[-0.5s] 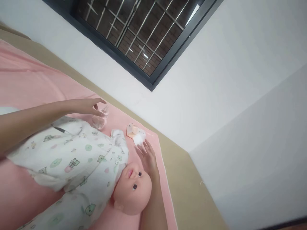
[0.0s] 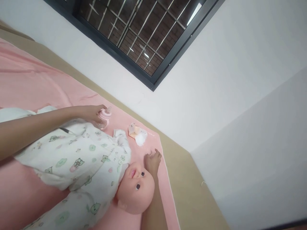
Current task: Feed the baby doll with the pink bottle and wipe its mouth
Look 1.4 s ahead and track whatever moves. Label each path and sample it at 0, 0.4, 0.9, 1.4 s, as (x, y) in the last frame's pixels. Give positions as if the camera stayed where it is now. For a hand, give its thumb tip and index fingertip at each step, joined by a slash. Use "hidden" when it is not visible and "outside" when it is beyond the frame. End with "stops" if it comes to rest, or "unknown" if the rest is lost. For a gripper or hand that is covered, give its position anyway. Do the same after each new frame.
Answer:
pink baby bottle: (104, 118) (107, 117) (113, 115) (137, 144)
clear bottle cap: hidden (153, 156) (159, 151) (168, 137)
right hand: (150, 155)/(155, 149) (150, 157)/(157, 152) (155, 146)/(159, 146) (161, 140)/(180, 121)

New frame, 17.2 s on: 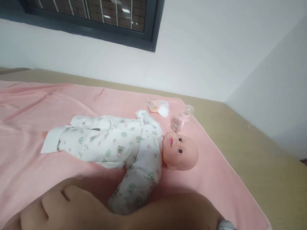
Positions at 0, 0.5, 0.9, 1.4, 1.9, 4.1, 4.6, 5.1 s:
pink baby bottle: (181, 119) (181, 119) (181, 119) (179, 120) (179, 119) hidden hidden (115, 105)
clear bottle cap: (189, 111) (189, 111) (189, 111) (186, 112) (188, 109) (181, 121) stops

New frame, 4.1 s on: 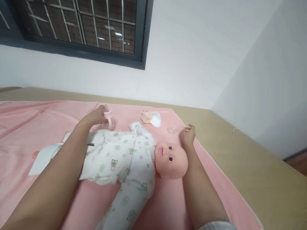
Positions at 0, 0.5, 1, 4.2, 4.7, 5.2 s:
pink baby bottle: hidden hidden (109, 119) (109, 119) (109, 119) (110, 108)
right hand: (184, 131)/(189, 125) (183, 133)/(188, 127) (186, 130)/(184, 128) (128, 141)/(137, 145) unknown

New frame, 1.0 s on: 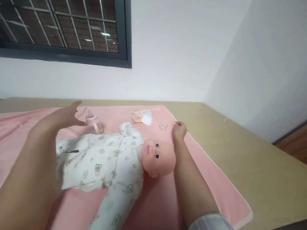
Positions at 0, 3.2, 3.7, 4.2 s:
pink baby bottle: (94, 123) (94, 123) (95, 123) (89, 111)
left hand: (92, 124)/(84, 103) (87, 122)/(82, 113) (97, 124)/(94, 119) (94, 108)/(97, 105)
right hand: (177, 125)/(175, 123) (118, 143)/(128, 146) unknown

